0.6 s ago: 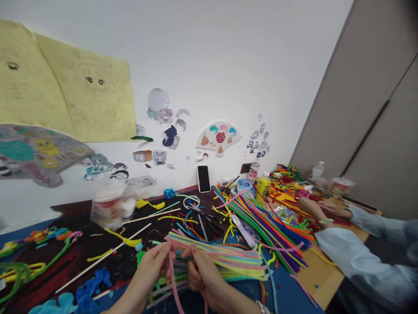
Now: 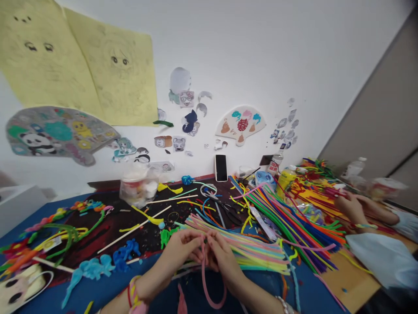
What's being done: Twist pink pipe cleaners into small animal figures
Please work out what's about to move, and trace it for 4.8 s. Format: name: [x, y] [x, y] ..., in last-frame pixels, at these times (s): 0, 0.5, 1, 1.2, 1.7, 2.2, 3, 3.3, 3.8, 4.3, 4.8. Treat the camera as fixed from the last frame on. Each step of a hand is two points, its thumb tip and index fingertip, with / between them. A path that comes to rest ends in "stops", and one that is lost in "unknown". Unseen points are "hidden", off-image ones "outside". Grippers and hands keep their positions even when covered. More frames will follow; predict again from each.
long pink pipe cleaner: [206, 288] [203, 289] [200, 290] [199, 290] [198, 291] [185, 246] [185, 236] [186, 235] [183, 240] [181, 245] [181, 246]
left hand: [207, 239]/[204, 241] [206, 241]/[203, 248] [202, 243]/[201, 244] [202, 242]/[201, 243] [200, 241]/[198, 246] [176, 216]/[175, 221] [171, 215]/[171, 219] [171, 215]/[171, 219] [170, 219]/[170, 218] [169, 217]/[164, 222] [168, 217]/[161, 221]
right hand: [208, 235]/[207, 241] [205, 239]/[207, 246] [202, 242]/[203, 246] [202, 243]/[203, 248] [200, 244]/[201, 248] [195, 268]/[198, 268] [201, 254]/[202, 258] [205, 249]/[205, 254] [199, 259]/[194, 258] [196, 261]/[190, 255] [196, 264]/[191, 261]

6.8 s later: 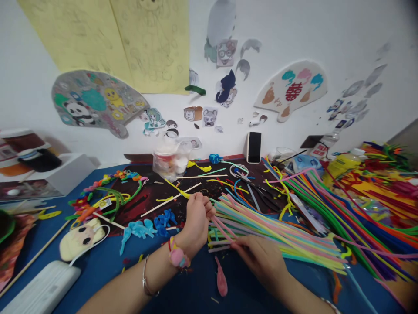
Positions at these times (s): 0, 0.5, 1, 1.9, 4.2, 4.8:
long pink pipe cleaner: [223, 229] [223, 237] [219, 232] [218, 239] outside [183, 308]
left hand: [207, 195]/[201, 200] [211, 197]/[207, 202] [209, 195]/[203, 199] [217, 200]/[208, 202] [205, 277]/[201, 274] [161, 234]/[160, 250]
right hand: [236, 247]/[235, 246] [233, 259]/[229, 265] [227, 251]/[228, 252] [228, 265]/[223, 265] outside outside

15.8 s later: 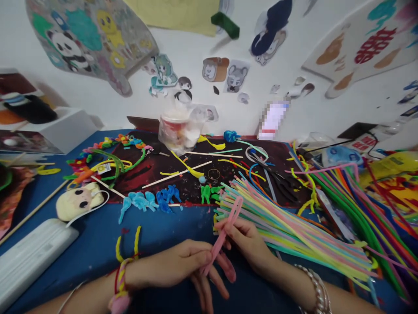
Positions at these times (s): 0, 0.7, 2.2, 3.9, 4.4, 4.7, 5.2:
long pink pipe cleaner: [223, 235] [225, 229] [245, 267] [238, 249] [239, 248] [239, 247] [238, 256]
left hand: [218, 253]/[231, 275] [217, 248]/[218, 267] [217, 252]/[213, 272] [220, 266]/[212, 282] [219, 266]/[211, 282] [220, 268]/[212, 283] [221, 266]/[218, 285]
right hand: [223, 225]/[214, 229] [222, 227]/[210, 227] outside/[271, 287] unknown

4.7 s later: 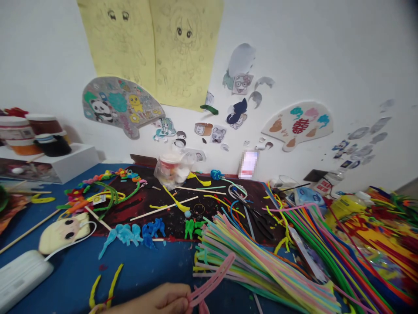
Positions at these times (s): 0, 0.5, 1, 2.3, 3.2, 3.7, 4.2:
long pink pipe cleaner: [213, 280] [212, 289] [210, 282] [206, 273] [209, 278] [209, 274] [208, 266]
left hand: [194, 299]/outside [195, 298]/outside [192, 296]/outside [194, 300]/[191, 313] [195, 296]/[193, 313] [195, 297]/[189, 312] [192, 296]/[189, 310]

